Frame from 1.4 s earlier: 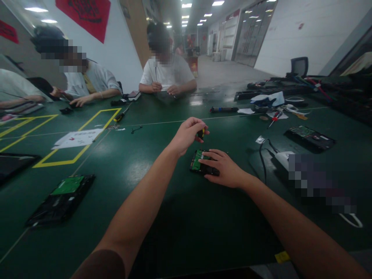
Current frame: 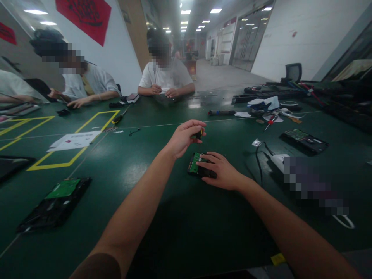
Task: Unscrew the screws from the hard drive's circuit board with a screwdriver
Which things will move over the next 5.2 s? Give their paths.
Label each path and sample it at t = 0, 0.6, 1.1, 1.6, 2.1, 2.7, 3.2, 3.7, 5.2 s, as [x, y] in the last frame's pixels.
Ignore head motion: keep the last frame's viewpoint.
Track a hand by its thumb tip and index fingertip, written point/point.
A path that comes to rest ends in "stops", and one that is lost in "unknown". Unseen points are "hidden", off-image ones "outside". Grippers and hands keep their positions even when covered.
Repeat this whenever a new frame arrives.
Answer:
left hand: [202, 128]/[205, 126] [204, 129]/[207, 128] [206, 129]/[208, 128] [210, 128]/[208, 130] [206, 127]/[207, 126] [204, 127]/[207, 127] [209, 129]/[208, 130] [210, 132]/[212, 127] [206, 129]/[209, 125]

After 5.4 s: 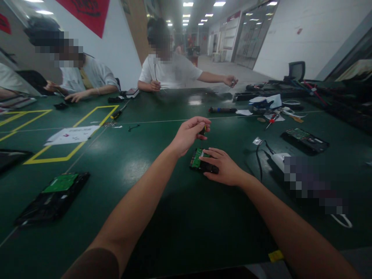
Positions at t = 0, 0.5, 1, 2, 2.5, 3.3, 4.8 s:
black and yellow screwdriver: [202, 133] [202, 133] [199, 129] stops
left hand: [206, 123]/[210, 124] [208, 128]/[210, 124] [202, 125]/[205, 117] [205, 128]/[201, 123] [204, 128]/[203, 121] stops

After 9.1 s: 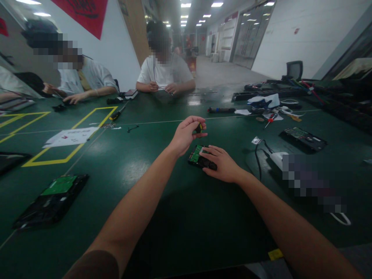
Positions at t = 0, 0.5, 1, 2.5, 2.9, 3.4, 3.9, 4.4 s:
black and yellow screwdriver: [198, 130] [199, 132] [200, 132] [201, 133] [202, 132] [203, 132] [206, 139] [198, 131]
left hand: [198, 122]/[204, 122] [202, 125]/[207, 123] [201, 124]/[205, 125] [203, 126]/[209, 126] [204, 124]/[206, 125] [205, 124]/[209, 124] [212, 128]/[215, 133] [202, 120]/[204, 125]

